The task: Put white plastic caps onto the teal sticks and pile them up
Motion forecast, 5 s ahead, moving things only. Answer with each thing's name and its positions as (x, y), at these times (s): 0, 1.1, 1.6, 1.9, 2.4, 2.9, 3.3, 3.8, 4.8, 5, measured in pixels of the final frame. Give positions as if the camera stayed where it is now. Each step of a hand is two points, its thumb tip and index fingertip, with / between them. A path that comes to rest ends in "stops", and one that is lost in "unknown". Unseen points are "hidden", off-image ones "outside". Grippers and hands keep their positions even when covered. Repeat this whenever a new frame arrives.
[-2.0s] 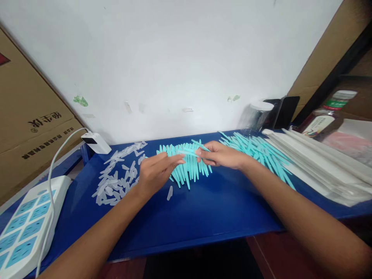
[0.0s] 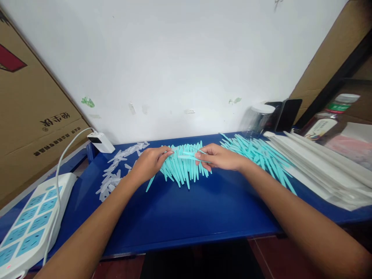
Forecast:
bunch of teal sticks: (193, 156) (197, 165) (200, 149) (198, 151) (191, 170) (190, 181) (190, 178) (190, 175) stops
left hand: (172, 154)/(174, 154) (179, 168)/(184, 164) (157, 147)/(170, 146) (165, 155)/(170, 146) (172, 150)/(175, 145) (178, 150)/(183, 151) (181, 151)/(182, 149) (181, 150)/(182, 147) (181, 153)/(184, 149) (182, 155)/(188, 153)
right hand: (194, 157)/(197, 167) (194, 164)/(200, 179) (198, 147)/(197, 158) (197, 150)/(196, 161) (190, 169)/(193, 183) (184, 177)/(188, 194) (183, 171)/(187, 188) (184, 169)/(188, 187) (186, 168)/(195, 185) (186, 169)/(198, 185)

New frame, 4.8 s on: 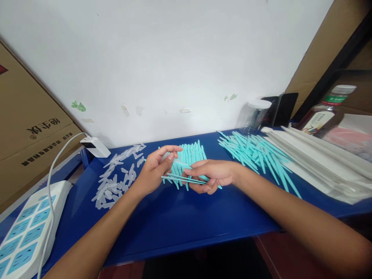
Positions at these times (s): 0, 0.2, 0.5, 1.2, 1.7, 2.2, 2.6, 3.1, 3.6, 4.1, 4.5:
bunch of teal sticks: (188, 175) (188, 176) (189, 176) (202, 155) (198, 161) (196, 166) (197, 174) (199, 178) (195, 185) (225, 139) (249, 140)
left hand: (177, 155)/(181, 150) (179, 157)/(185, 154) (174, 150)/(180, 149) (172, 163)/(172, 160) (177, 166)/(169, 170) (177, 161)/(173, 164) (180, 169)/(176, 171) (182, 173)/(177, 177) (189, 178)/(184, 181) (167, 146)/(169, 157) (168, 148)/(169, 158)
right hand: (183, 171)/(193, 187) (183, 172)/(197, 188) (184, 172)/(191, 188) (197, 152)/(204, 164) (192, 160)/(196, 170) (194, 167)/(205, 176) (193, 174)/(208, 179) (193, 179)/(200, 186) (192, 187)/(213, 188) (216, 137)/(219, 146) (245, 137)/(253, 136)

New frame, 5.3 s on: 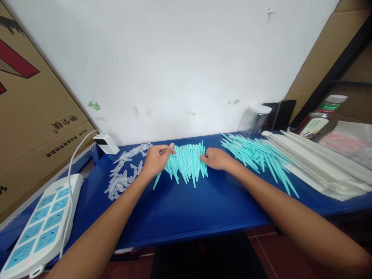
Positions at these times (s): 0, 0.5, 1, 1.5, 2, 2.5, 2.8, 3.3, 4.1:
bunch of teal sticks: (204, 159) (203, 158) (203, 149) (199, 152) stops
left hand: (175, 145)/(175, 156) (177, 148)/(176, 158) (174, 146)/(175, 154) (167, 147)/(170, 148) (143, 138)/(144, 146) (142, 143)/(139, 146) (146, 143)/(141, 149) (154, 150)/(150, 146) unknown
right hand: (200, 157)/(208, 163) (201, 160)/(205, 161) (203, 153)/(205, 157) (194, 150)/(206, 160) (195, 149)/(206, 158) (194, 151)/(205, 159) stops

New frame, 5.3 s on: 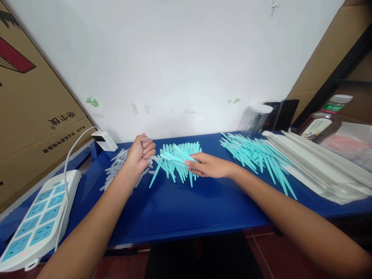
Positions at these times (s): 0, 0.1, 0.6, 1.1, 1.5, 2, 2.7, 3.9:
bunch of teal sticks: (184, 159) (183, 159) (179, 163) (176, 164) (175, 167) (175, 168) (178, 169) (176, 173)
left hand: (149, 136)/(142, 142) (148, 136)/(140, 141) (152, 135)/(144, 142) (149, 136)/(143, 143) (144, 136)/(137, 143) (148, 141)/(141, 143) (144, 143)/(138, 144) (144, 141)/(142, 145)
right hand: (184, 163)/(193, 172) (184, 164)/(192, 173) (181, 169)/(191, 177) (179, 166)/(186, 177) (179, 171)/(187, 181) (177, 175)/(190, 180) (186, 173)/(186, 172) (185, 177)/(185, 175)

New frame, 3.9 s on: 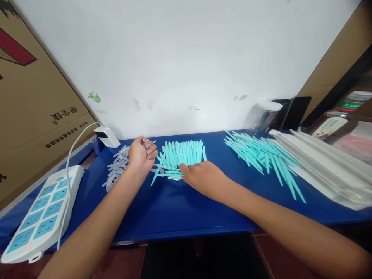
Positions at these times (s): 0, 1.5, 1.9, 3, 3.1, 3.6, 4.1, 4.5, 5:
bunch of teal sticks: (178, 171) (192, 149) stops
handful of translucent white caps: (144, 146) (152, 141) (155, 143) (156, 145) (156, 145) (160, 148) stops
left hand: (146, 138)/(144, 141) (166, 131)/(166, 133) (171, 134)/(171, 135) (169, 133)/(175, 134) (171, 134)/(176, 134) (175, 138)/(181, 138) (174, 136)/(179, 136) (172, 138)/(173, 151) (173, 139)/(171, 154)
right hand: (187, 175)/(187, 174) (193, 151)/(199, 161) (193, 150)/(199, 160) (193, 148)/(200, 159) (193, 149)/(200, 160) (192, 151)/(199, 162) (192, 149)/(200, 160) (195, 149)/(202, 159) (195, 151)/(205, 161)

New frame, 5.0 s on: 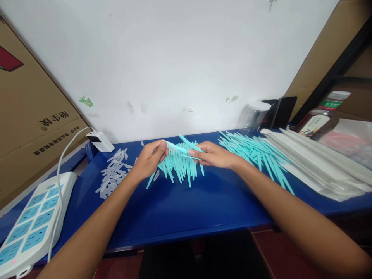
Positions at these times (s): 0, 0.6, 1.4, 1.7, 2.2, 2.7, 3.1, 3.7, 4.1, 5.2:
bunch of teal sticks: (188, 150) (191, 149) (247, 136) (237, 135) (215, 132) (196, 145) (197, 143) (194, 147) (192, 149) (194, 151)
handful of translucent white caps: (154, 153) (156, 152) (154, 151) (153, 151) (157, 154) (162, 162) (163, 161) (161, 161) (162, 160) (158, 152)
left hand: (167, 142)/(166, 157) (167, 142)/(168, 155) (164, 142)/(165, 153) (163, 141)/(165, 152) (162, 143)/(168, 150) (175, 149)/(178, 152) (173, 144)/(172, 158) (174, 146)/(171, 154) (177, 149)/(173, 156) (175, 148)/(177, 148)
right hand: (189, 153)/(199, 162) (193, 148)/(200, 159) (243, 137)/(246, 137) unknown

